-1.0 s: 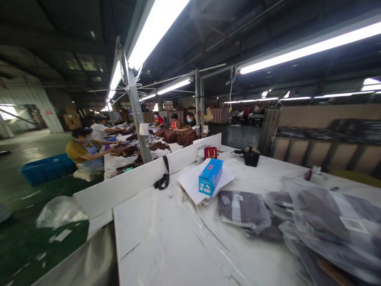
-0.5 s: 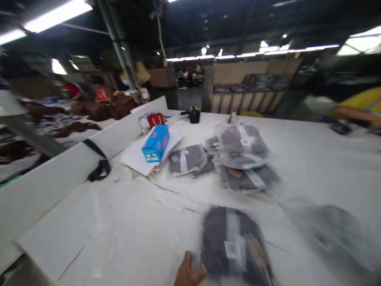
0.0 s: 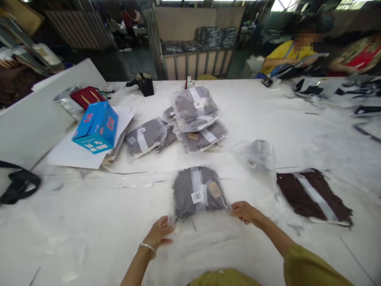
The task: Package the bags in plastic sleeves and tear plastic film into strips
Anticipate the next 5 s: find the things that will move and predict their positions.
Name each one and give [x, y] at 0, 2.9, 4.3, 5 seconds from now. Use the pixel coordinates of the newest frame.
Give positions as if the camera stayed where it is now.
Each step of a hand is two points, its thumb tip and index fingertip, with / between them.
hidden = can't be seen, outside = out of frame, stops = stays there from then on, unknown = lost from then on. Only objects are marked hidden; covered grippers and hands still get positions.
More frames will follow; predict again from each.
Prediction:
brown bag bundle in clear plastic sleeve: [199, 195] [208, 186] [209, 189] [209, 189]
left hand: [176, 225]/[172, 221] [187, 236]/[188, 225] [183, 232]/[191, 228] [178, 244]/[180, 244]
right hand: [230, 214]/[234, 213] [270, 230]/[267, 234] [212, 200]/[214, 186] [259, 225]/[259, 223]

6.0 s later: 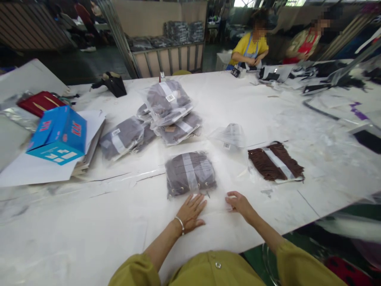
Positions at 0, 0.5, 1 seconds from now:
left hand: [206, 225]/[209, 203] [210, 223]/[209, 199] [198, 211]/[196, 207]
right hand: [225, 196]/[225, 196] [225, 201]/[219, 201] [218, 236]/[211, 231]

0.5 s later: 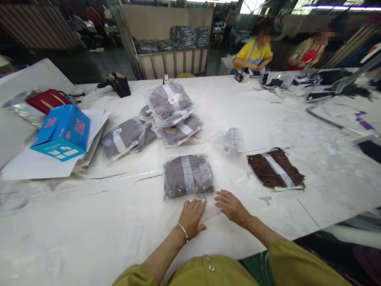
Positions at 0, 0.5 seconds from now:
left hand: [206, 228]/[206, 203] [195, 214]/[192, 210]
right hand: [222, 206]/[216, 206] [213, 242]/[206, 237]

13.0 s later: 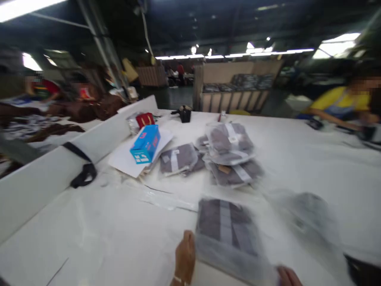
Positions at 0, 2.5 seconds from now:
brown bag bundle with white band: [364, 273] outside
left hand: [196, 239]/[194, 240] [233, 266]/[238, 253]
right hand: [256, 244]/[258, 235] outside

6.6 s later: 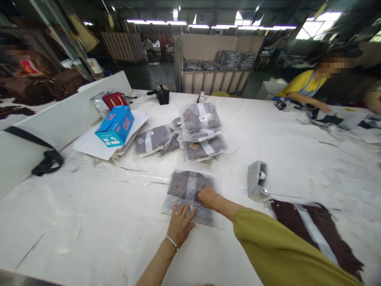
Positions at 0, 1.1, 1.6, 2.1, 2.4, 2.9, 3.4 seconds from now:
brown bag bundle in clear plastic sleeve: [190, 195] [190, 193] [192, 198] [191, 192] [189, 199] [189, 188] [175, 194]
left hand: [194, 223]/[197, 208] [188, 217]/[197, 208] [197, 226]/[197, 209] [196, 226]/[196, 209] [197, 229]/[196, 210] [165, 197]/[165, 190] unknown
right hand: [202, 201]/[202, 203] [271, 188]/[271, 193] [238, 204]/[242, 207] [169, 199]/[167, 196] [177, 186]/[177, 172] [194, 177]/[195, 169] [181, 189]/[183, 179]

